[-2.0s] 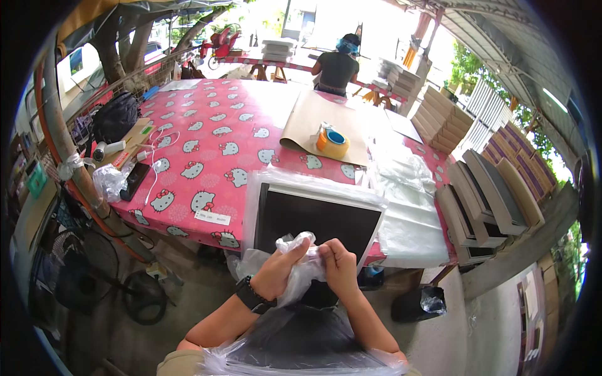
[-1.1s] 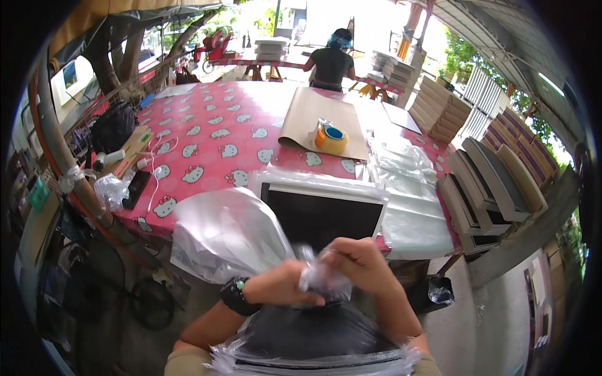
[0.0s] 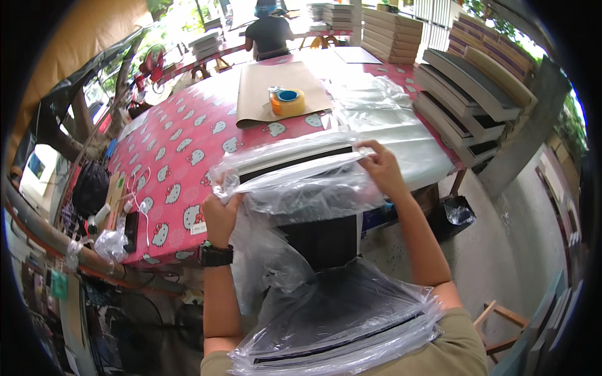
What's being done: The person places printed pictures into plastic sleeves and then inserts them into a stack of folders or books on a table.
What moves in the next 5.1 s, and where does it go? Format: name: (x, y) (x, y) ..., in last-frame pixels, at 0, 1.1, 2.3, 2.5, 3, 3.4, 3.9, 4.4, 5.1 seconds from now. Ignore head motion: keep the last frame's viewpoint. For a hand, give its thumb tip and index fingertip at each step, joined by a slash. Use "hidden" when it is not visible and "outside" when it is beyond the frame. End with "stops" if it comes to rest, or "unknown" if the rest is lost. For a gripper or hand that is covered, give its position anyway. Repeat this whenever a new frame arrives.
clear plastic sleeve: (306, 186) (316, 276) (338, 304) stops
left hand: (238, 199)/(227, 181) (268, 273)/(269, 270) (293, 215)/(299, 200) (312, 229)/(311, 217) (284, 220)/(290, 215) (306, 227)/(308, 222) (290, 221)/(300, 220) (298, 227)/(300, 222) (266, 224)/(276, 221)
right hand: (361, 161)/(358, 147) (364, 255)/(363, 253) (307, 218)/(309, 216) (312, 215)/(314, 211) (317, 211)/(320, 210) (315, 215)/(317, 222) (315, 219)/(317, 222) (317, 219)/(318, 224) (352, 217)/(343, 221)

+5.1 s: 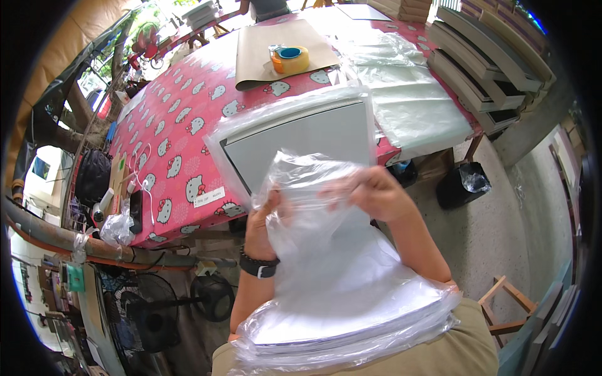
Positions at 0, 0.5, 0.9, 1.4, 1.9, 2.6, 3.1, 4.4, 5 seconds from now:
clear plastic sleeve: (315, 202) (350, 217) (277, 241) (305, 229) (307, 172) (331, 275) (340, 280) (348, 284) (348, 284)
left hand: (267, 191)/(279, 187) (228, 218)/(220, 223) (199, 223)/(226, 212) (203, 215)/(218, 193) (220, 184)/(218, 172) (281, 242)/(276, 242) (194, 211)/(188, 204) (310, 177)/(315, 173) (302, 183)/(313, 178)
right hand: (364, 182)/(354, 187) (348, 190)/(341, 186) (376, 266)/(363, 262) (419, 208)/(407, 199) (382, 131)/(380, 132) (373, 214)/(373, 212) (415, 244)/(378, 246) (320, 170)/(325, 181) (322, 170)/(325, 178)

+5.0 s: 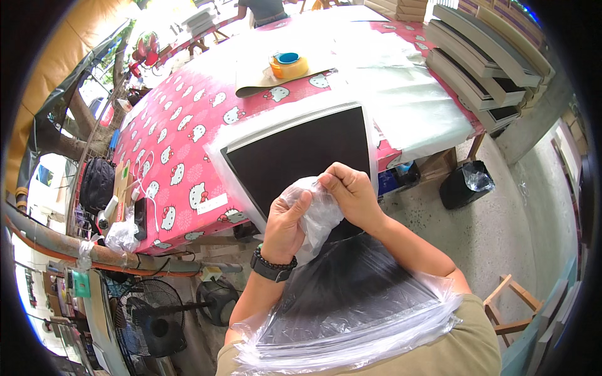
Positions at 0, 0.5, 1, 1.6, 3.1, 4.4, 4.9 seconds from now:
clear plastic sleeve: (315, 207) (302, 214) (353, 185) (359, 236) (311, 176) (343, 276) (341, 276)
clear plastic sleeve: hidden hidden (180, 251) hidden (251, 240) hidden hidden
left hand: (301, 189)/(312, 184) (266, 196)/(279, 194) (219, 219)/(212, 209) (237, 264)/(266, 250) (240, 185)/(222, 157) (285, 258)/(279, 256) (288, 255)/(286, 253)
right hand: (320, 176)/(324, 184) (342, 192)/(332, 198) (312, 200)/(294, 186) (422, 259)/(392, 255) (370, 140)/(372, 113) (379, 226)/(377, 225) (376, 230)/(375, 229)

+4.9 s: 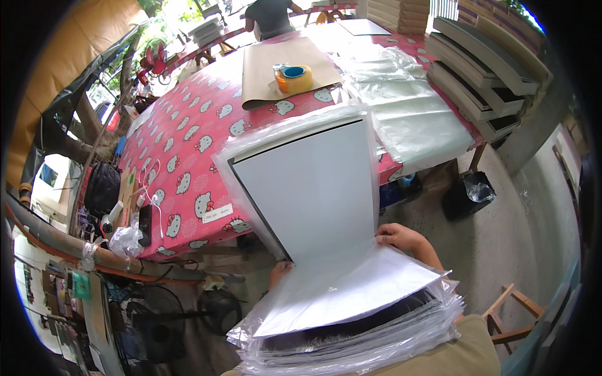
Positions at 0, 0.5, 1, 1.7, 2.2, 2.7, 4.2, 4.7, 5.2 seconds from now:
large album with black and white pages: (334, 256) (336, 251) (333, 252) (337, 244) (337, 244) (337, 244) (333, 253) stops
clear plastic sleeve: (343, 287) (343, 264) (346, 294) (346, 288) (346, 288) (346, 288) (346, 288) hidden hidden
clear plastic sleeve: hidden hidden (242, 271) (311, 225) (301, 236) (303, 246) (316, 205) (341, 286) (341, 292)
left hand: (291, 265)/(289, 263) (295, 267)/(289, 261) (206, 240)/(201, 229) (304, 207)/(309, 197) (255, 222)/(268, 216) (263, 243)/(274, 232) (250, 222)/(254, 219) (286, 262)/(288, 265) (251, 303)/(303, 287)
right hand: (378, 241)/(377, 241) (386, 215)/(388, 213) (352, 270)/(345, 266) (320, 202)/(322, 201) (346, 172)/(342, 183) (310, 232)/(317, 229) (385, 178)/(376, 175) (378, 233)/(378, 229) (395, 288)/(358, 292)

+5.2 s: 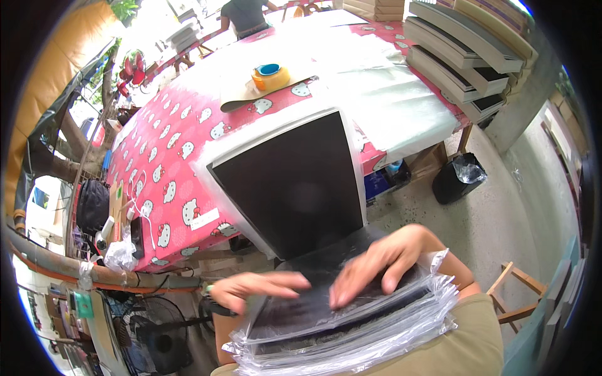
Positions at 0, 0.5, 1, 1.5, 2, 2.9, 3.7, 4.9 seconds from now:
clear plastic sleeve: (334, 287) (346, 285) (346, 286) (347, 286) (343, 289) stops
bunch of clear plastic sleeves: hidden hidden (404, 114) (401, 114) (423, 130) (236, 259) (266, 208) (265, 235)
left hand: (243, 305)/(294, 285) (292, 259)/(296, 259) (291, 258)/(297, 257) (291, 256)/(297, 255) (276, 237)/(245, 199) (210, 265)/(207, 248) (271, 218)/(268, 199) (280, 223)/(268, 220)
right hand: (385, 280)/(348, 286) (364, 199)/(367, 199) (402, 147)/(404, 144) (418, 114)/(414, 113) (411, 124)/(401, 115) (487, 106)/(483, 97) (278, 220)/(263, 183) (281, 207)/(285, 203)

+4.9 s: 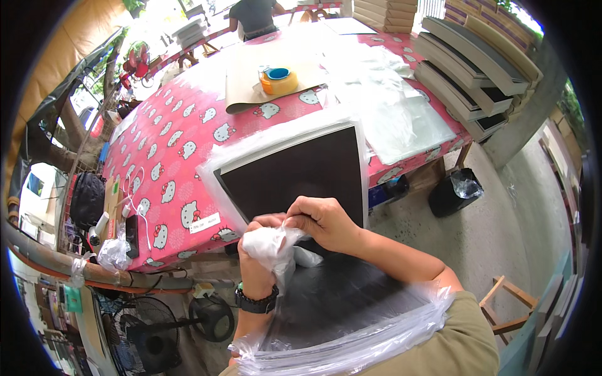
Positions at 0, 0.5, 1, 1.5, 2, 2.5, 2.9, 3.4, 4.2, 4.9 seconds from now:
clear plastic sleeve: hidden (292, 243) (289, 240) (365, 202) (311, 281) (289, 259) (301, 186) (316, 229) (334, 285) (343, 296)
bunch of clear plastic sleeves: (271, 249) (272, 251) (272, 253) (233, 265) (253, 265) (244, 256) (238, 251) (206, 238) (267, 273) (276, 236)
left hand: (286, 238)/(273, 234) (279, 238)/(274, 234) (268, 242)/(270, 236) (188, 252)/(188, 250) (277, 299)/(288, 280) (205, 280)/(209, 255) (231, 192)/(220, 164) (222, 238)/(222, 232) (272, 274)/(267, 269) (260, 206)/(282, 184)
right hand: (288, 221)/(292, 217) (286, 225)/(293, 222) (292, 222)/(295, 220) (432, 147)/(417, 143) (331, 286)/(327, 280) (382, 219)/(342, 215) (365, 146)/(359, 126) (385, 169)/(381, 169) (372, 206)/(373, 201) (294, 228)/(295, 214)

